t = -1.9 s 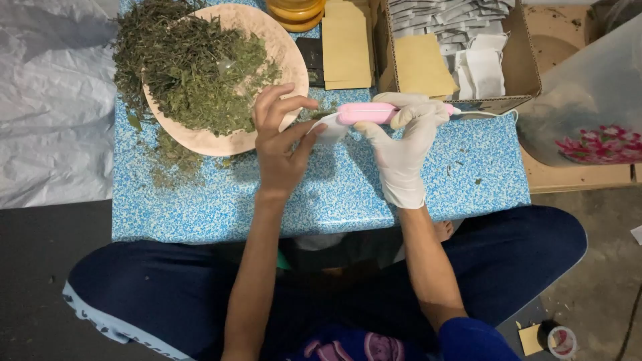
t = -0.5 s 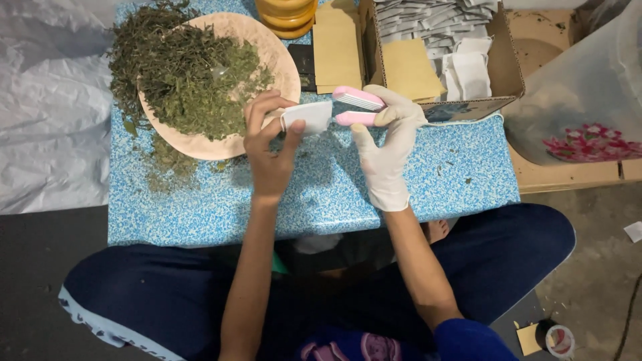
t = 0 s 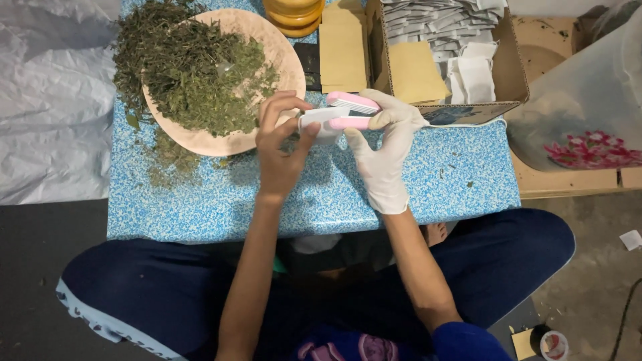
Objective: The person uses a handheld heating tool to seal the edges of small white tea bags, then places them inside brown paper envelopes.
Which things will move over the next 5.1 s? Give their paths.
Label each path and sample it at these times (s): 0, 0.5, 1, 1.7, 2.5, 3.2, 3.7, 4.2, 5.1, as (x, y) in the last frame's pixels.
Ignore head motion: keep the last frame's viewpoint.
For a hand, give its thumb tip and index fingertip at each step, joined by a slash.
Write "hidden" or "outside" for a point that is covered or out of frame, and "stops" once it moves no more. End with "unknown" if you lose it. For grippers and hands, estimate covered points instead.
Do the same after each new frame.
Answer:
pink handheld heat sealer: (369, 112) (361, 116) (360, 119) (362, 124) (366, 120) (371, 120) (375, 119) (382, 117) (387, 115)
small white tea bag: (323, 123) (327, 135) (326, 139) (327, 141) (329, 138) (328, 137) (329, 136) (328, 133) (319, 128)
left hand: (320, 120)/(319, 122) (328, 124)/(325, 127) (329, 126)/(328, 126) (331, 127)/(331, 126) (331, 127)/(334, 125) (328, 124)/(331, 128) (330, 124)/(329, 130) (325, 121)/(325, 126) (313, 118)/(315, 119)
right hand: (333, 129)/(366, 126) (329, 131)/(362, 124) (326, 131)/(358, 123) (328, 127)/(360, 124) (332, 122)/(365, 124) (342, 124)/(372, 127) (341, 125)/(379, 128) (347, 120)/(387, 124) (355, 119)/(396, 126)

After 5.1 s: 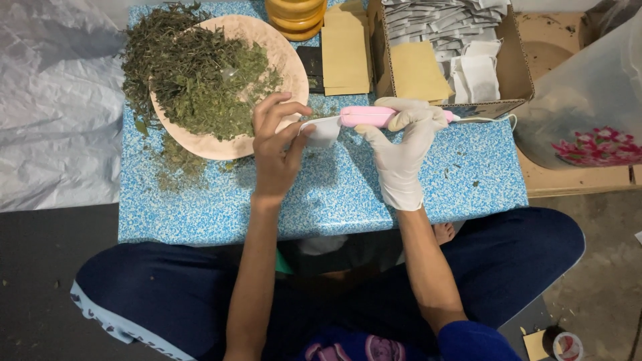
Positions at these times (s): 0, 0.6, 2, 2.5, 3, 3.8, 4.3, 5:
pink handheld heat sealer: (388, 117) (390, 109) (362, 124) (359, 124) (360, 126) (363, 125) stops
small white tea bag: (321, 131) (303, 124) (327, 142) stops
left hand: (315, 122)/(317, 123) (295, 119)/(299, 120) (326, 132)/(325, 131) (327, 130)/(326, 133) stops
right hand: (356, 122)/(397, 128) (362, 118)/(397, 125) (327, 134)/(360, 140) (325, 135)/(361, 141) (325, 132)/(363, 143) (331, 130)/(366, 144) (334, 131)/(371, 143) (334, 128)/(373, 141)

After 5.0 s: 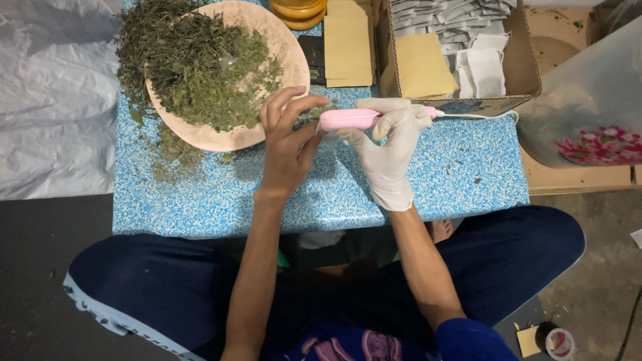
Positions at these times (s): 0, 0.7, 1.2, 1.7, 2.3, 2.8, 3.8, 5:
pink handheld heat sealer: (368, 118) (371, 118) (373, 117) (374, 116) (378, 115) (381, 113) (389, 111) (371, 114)
small white tea bag: (328, 135) (328, 134) (328, 133) (328, 132) (329, 131) (327, 129) (322, 126) (322, 123)
left hand: (330, 122)/(331, 127) (333, 121)/(332, 127) (332, 121)/(331, 126) (331, 121)/(330, 125) (330, 120)/(329, 125) (325, 119)/(327, 123) stops
right hand: (335, 121)/(375, 136) (339, 120)/(383, 136) (343, 121)/(382, 133) (345, 119)/(388, 135) (345, 117)/(389, 133) (346, 115)/(391, 131) (356, 112)/(398, 128) (343, 126)/(382, 134)

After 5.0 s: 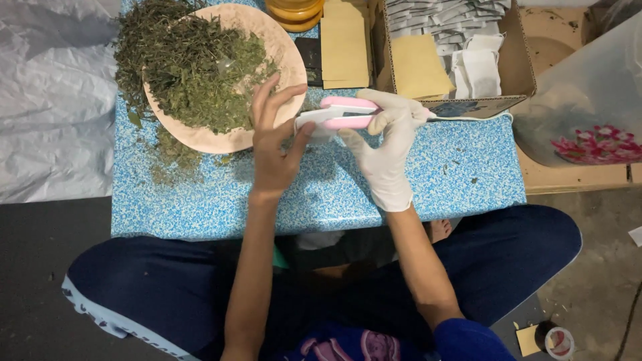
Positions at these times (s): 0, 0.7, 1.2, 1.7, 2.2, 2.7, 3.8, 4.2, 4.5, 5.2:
pink handheld heat sealer: (367, 113) (359, 121) (357, 121) (361, 120) (364, 120) (368, 118) (375, 115) (378, 114) (379, 114) (388, 106)
small white tea bag: (319, 123) (323, 139) (322, 140) (324, 139) (325, 137) (324, 136) (323, 131) (320, 130) (315, 128) (282, 113)
left hand: (316, 124)/(319, 122) (326, 126)/(325, 128) (325, 126)/(324, 129) (329, 125)/(329, 128) (328, 124)/(331, 126) (328, 123)/(329, 127) (322, 119)/(322, 125) (317, 117)/(319, 122) (312, 118)/(314, 119) (270, 108)/(278, 110)
right hand: (339, 125)/(378, 133) (327, 133)/(367, 136) (321, 129)/(362, 139) (326, 122)/(363, 138) (327, 124)/(369, 139) (334, 119)/(371, 134) (338, 117)/(376, 135) (341, 116)/(384, 135) (339, 115)/(384, 136) (365, 107)/(401, 131)

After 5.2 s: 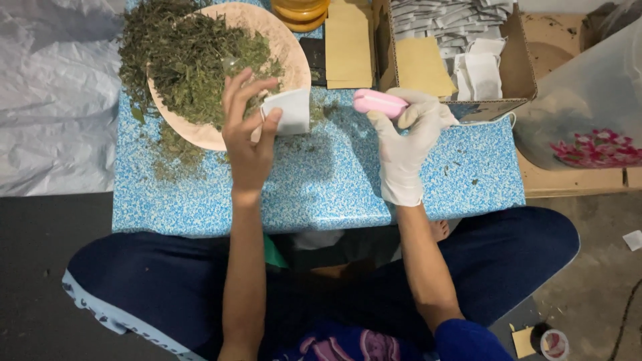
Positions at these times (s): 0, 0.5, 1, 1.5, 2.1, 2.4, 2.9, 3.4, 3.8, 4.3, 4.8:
pink handheld heat sealer: (393, 106) (365, 123) (351, 138) stops
small white tea bag: (288, 111) (288, 114) (303, 124) (326, 134) (350, 146) (329, 130) stops
brown paper envelope: (349, 45) (349, 45) (349, 45) (349, 45) (349, 45) (349, 45) (349, 45) (349, 45) (349, 31) (348, 25) (346, 32)
left hand: (279, 105)/(286, 107) (284, 106)/(288, 120) (297, 111)/(295, 104) (324, 122)/(319, 109) (339, 117)/(329, 93) (327, 108)/(328, 81) (328, 50)/(326, 36) (336, 72)/(333, 49) (332, 82)/(334, 48) (336, 73)/(328, 37) (325, 54)/(326, 43)
right hand: (373, 105)/(407, 129) (332, 136)/(366, 136) (317, 159)/(340, 133) (338, 154)/(358, 110) (376, 143)/(391, 103) (351, 143)/(367, 106) (352, 67)/(361, 39) (337, 62)/(355, 39) (341, 68)/(357, 42) (351, 67)/(361, 30) (339, 86)/(367, 27)

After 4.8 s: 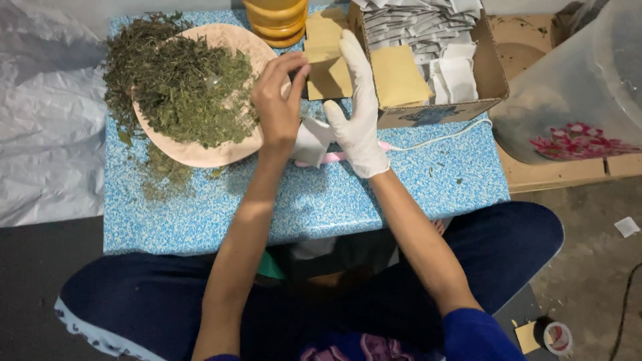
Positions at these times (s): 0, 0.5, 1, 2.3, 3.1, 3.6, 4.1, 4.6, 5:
brown paper envelope: (326, 50) (315, 94) (310, 120) (315, 113) (342, 113) (342, 110) (307, 106) (293, 107) (286, 127)
left hand: (307, 71)/(307, 61) (277, 112)/(276, 107) (271, 119)/(275, 119) (335, 136)/(324, 120) (336, 139)/(332, 115) (328, 138)/(331, 120) (323, 143)/(319, 140) (316, 143)/(310, 128) (309, 144)/(304, 132)
right hand: (321, 101)/(343, 45) (363, 120)/(380, 77) (343, 131)/(343, 133) (332, 132)/(336, 136) (326, 136)/(340, 141) (327, 135)/(336, 140) (323, 128)/(331, 138) (324, 139)/(332, 144) (326, 142)/(337, 146)

